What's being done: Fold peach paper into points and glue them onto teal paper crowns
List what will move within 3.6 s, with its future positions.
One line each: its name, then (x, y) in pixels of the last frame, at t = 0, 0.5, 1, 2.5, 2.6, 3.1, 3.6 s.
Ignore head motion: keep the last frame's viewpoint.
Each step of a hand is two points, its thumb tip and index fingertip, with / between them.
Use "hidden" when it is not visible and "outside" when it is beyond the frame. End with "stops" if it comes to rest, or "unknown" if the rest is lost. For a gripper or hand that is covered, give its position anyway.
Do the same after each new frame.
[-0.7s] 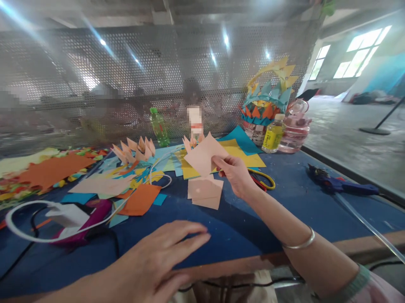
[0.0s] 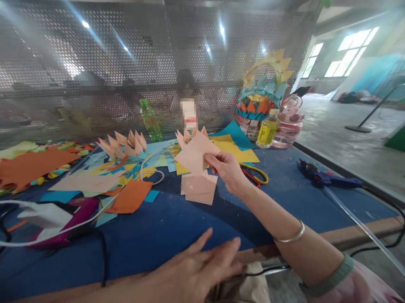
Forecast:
peach paper square: (196, 153) (195, 156) (181, 171) (181, 173) (182, 173) (180, 178) (179, 180)
left hand: outside/(249, 249) (187, 198)/(188, 196) (181, 179)/(181, 182) (169, 174)/(173, 163) (174, 177)/(172, 164) (173, 178)/(177, 181) (174, 179)/(178, 182)
right hand: (204, 155)/(205, 162) (201, 157)/(204, 166) (187, 172)/(194, 180) (188, 174)/(198, 180) (188, 174)/(198, 180) (185, 175)/(194, 168) (184, 175)/(191, 186)

